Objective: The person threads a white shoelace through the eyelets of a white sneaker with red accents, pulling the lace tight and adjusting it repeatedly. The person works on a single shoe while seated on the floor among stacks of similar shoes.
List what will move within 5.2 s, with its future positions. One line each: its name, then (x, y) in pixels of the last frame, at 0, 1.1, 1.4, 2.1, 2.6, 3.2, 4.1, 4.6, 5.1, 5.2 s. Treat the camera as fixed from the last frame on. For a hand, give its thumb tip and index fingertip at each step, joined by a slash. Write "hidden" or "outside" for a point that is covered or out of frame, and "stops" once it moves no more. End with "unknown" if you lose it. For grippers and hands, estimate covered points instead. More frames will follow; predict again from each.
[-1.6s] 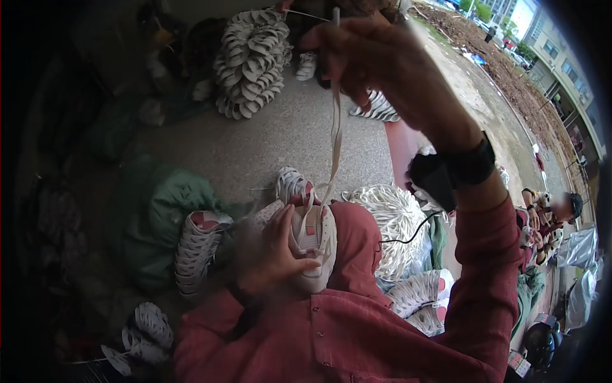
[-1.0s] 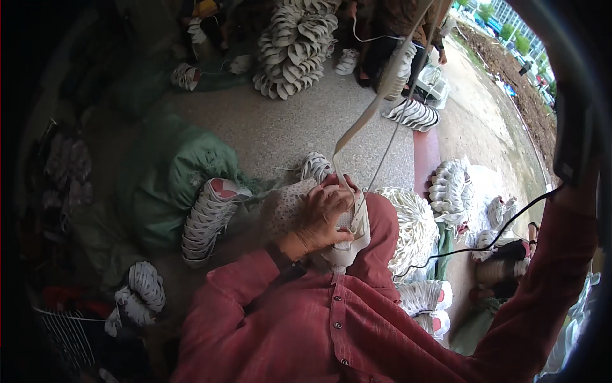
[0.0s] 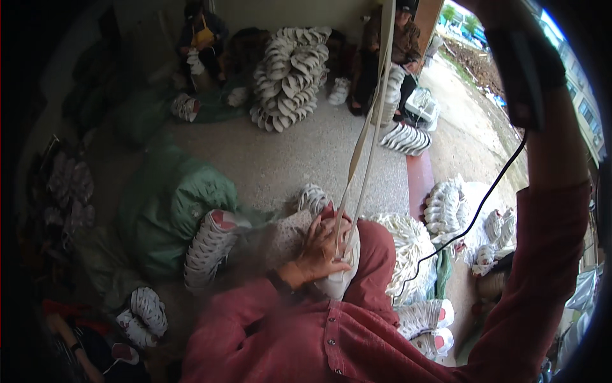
white sneaker with red accents: (339, 255) (325, 257) (326, 252) stops
white shoelace: hidden (349, 162) (333, 232) (333, 234) (335, 235) (347, 236) (335, 230) (332, 232) stops
left hand: (342, 269)/(342, 250) (320, 276)/(313, 241) (333, 275)/(319, 224) (329, 275)/(321, 223) (330, 278)/(320, 225) (328, 277)/(321, 225) (324, 272)/(318, 227) (316, 268)/(317, 260) (315, 268)/(314, 264) (313, 264)/(313, 259)

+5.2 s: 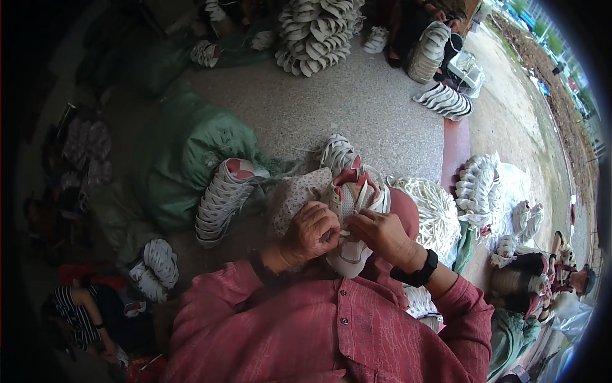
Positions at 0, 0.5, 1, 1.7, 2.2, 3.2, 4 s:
white sneaker with red accents: (350, 220) (352, 221) (350, 227) (359, 223) (359, 227) (357, 237) (360, 247)
white shoelace: (363, 201) (364, 198) (348, 230) (385, 174) (424, 51) hidden (377, 234)
left hand: (336, 232)/(336, 228) (341, 238)/(345, 217) (355, 250)/(351, 195) (362, 240)/(349, 175) (361, 236)/(367, 203) (360, 249)/(369, 229) (378, 205)/(370, 210)
right hand: (353, 235)/(350, 222) (354, 231)/(351, 219) (359, 216)/(355, 204) (398, 112)/(385, 77) unknown

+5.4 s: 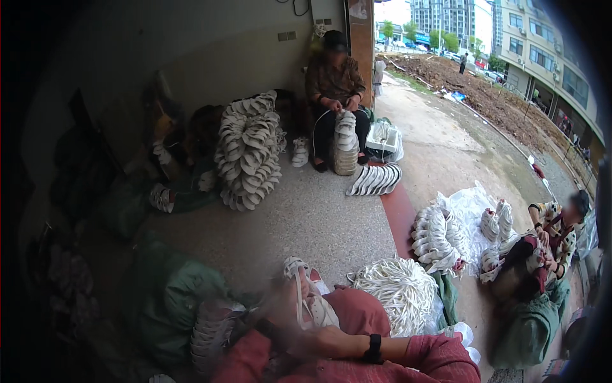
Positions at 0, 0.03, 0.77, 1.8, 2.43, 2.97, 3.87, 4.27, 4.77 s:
white sneaker with red accents: (314, 308) (314, 308) (291, 340) (297, 327) (293, 329) (295, 328) (305, 326) (308, 326) (303, 328)
white shoelace: (301, 304) (302, 306) (318, 285) (262, 362) (278, 358) (360, 296) (320, 333) (318, 334) (299, 342)
left hand: (297, 268)/(297, 286) (299, 270)/(298, 287) (314, 300)/(312, 315) outside (190, 366)/(183, 345) (298, 335)/(296, 325) (309, 338)/(305, 333) (315, 346)/(307, 336) (303, 337)/(300, 323)
right hand: (309, 347)/(302, 339) (309, 347)/(303, 339) (348, 270)/(344, 269) (317, 308)/(306, 305) (311, 312)/(306, 309) (446, 219)/(435, 224) (336, 332)/(330, 324) (328, 331)/(325, 326) (314, 320)/(320, 321)

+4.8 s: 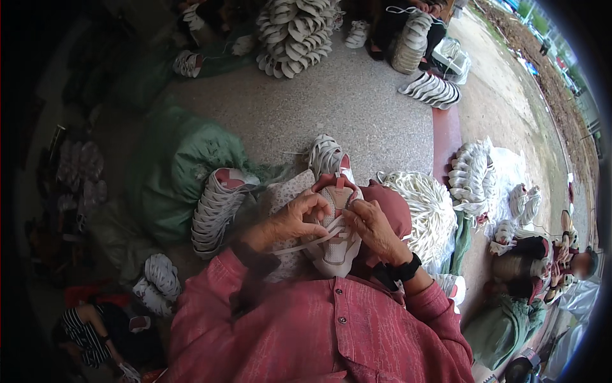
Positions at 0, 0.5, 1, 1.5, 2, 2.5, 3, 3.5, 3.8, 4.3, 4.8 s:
white shoelace: (320, 239) (329, 237) (332, 237) (331, 230) (341, 236) (359, 235) (350, 241) (351, 241) (353, 245) (353, 247) (256, 198)
left hand: (327, 235)/(328, 216) (320, 259)/(309, 244) (308, 260)/(297, 257) (172, 209)/(179, 195) (178, 223)/(189, 219) (335, 214)/(339, 207) (347, 229)/(346, 222) (349, 231)/(349, 225) (349, 233)/(351, 227) (352, 232)/(352, 226) (134, 146)/(132, 146)
right hand: (347, 216)/(351, 220) (360, 214)/(358, 225) (360, 215)/(360, 226) (458, 215)/(452, 232) (497, 257)/(496, 252) (404, 211)/(401, 205) (361, 235)/(359, 240) (360, 237)/(362, 224) (362, 240)/(362, 223) (358, 241)/(363, 225) (351, 225)/(353, 221)

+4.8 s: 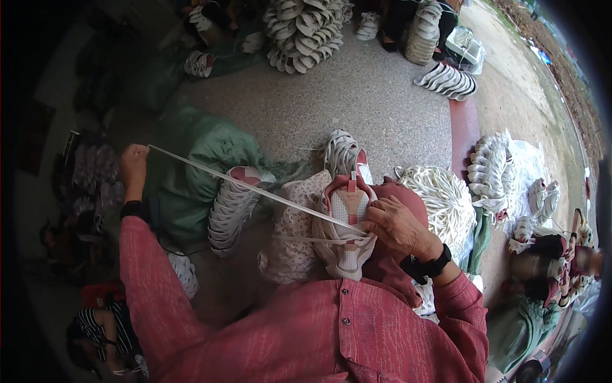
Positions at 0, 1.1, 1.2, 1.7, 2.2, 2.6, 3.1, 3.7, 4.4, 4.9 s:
white shoelace: (273, 196) (353, 230) (355, 230) (357, 230) (357, 234) (347, 240) (329, 215) (271, 204) (311, 237) (335, 235)
left hand: (148, 149)/(145, 149) (344, 237)/(348, 219) (348, 234)/(349, 218) (351, 233)/(353, 212) (351, 222)/(352, 213) (358, 208)/(357, 199) (321, 207)/(310, 195) (174, 174)/(186, 179) (138, 232)/(142, 219) (299, 217)/(305, 215)
right hand: (366, 227)/(368, 222) (371, 243)/(374, 237) (373, 246)/(375, 237) (379, 243)/(377, 233) (383, 241)/(378, 231) (368, 221)/(364, 212) (359, 215)/(363, 209) (361, 215)/(365, 208) (500, 210)/(499, 201) (406, 213)/(410, 202)

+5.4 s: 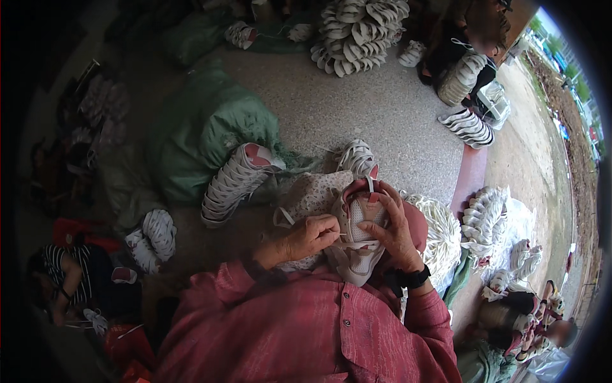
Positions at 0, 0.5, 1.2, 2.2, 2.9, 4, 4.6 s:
white sneaker with red accents: (359, 235) (358, 227) (357, 230) (356, 238) (367, 232) (367, 227) (372, 229)
white shoelace: (352, 243) (355, 230) (356, 235) (357, 240) (380, 208) (421, 214) (395, 227)
left hand: (339, 236)/(335, 236) (342, 222)/(339, 221) (342, 228)/(337, 227) (340, 238)/(342, 222) (350, 246)/(356, 232) (376, 255)/(396, 243) (350, 286)/(338, 289)
right hand: (361, 228)/(374, 194) (366, 208)/(384, 191) (363, 216)/(383, 194) (358, 236)/(354, 222) (416, 190)/(419, 190) (527, 193)/(523, 180) (524, 222)/(524, 218)

